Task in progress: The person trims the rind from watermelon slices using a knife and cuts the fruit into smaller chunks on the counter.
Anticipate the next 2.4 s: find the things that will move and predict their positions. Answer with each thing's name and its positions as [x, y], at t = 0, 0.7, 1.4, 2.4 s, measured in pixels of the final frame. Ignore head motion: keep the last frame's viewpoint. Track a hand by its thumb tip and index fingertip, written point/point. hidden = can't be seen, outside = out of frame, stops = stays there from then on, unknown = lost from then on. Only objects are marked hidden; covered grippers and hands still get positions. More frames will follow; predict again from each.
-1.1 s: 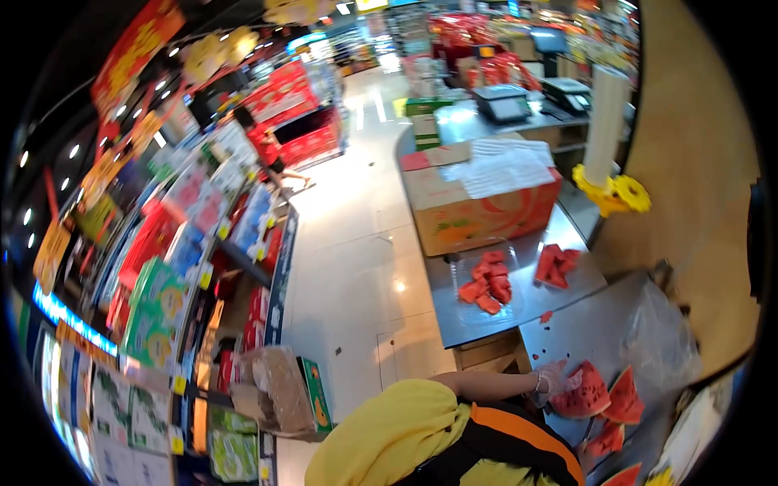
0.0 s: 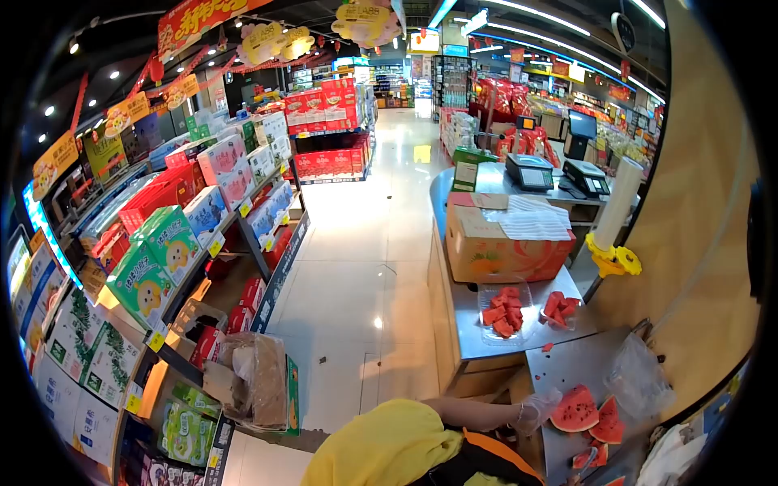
kitchen knife: [587, 463] [536, 420] [471, 359] [470, 354]
left hand: [550, 416]/[553, 400] [395, 342]/[400, 345] [386, 340]/[392, 340] [379, 337]/[390, 337]
right hand: [580, 460]/[576, 463] [494, 385]/[494, 385] [451, 373]/[451, 378] [447, 375]/[452, 377]

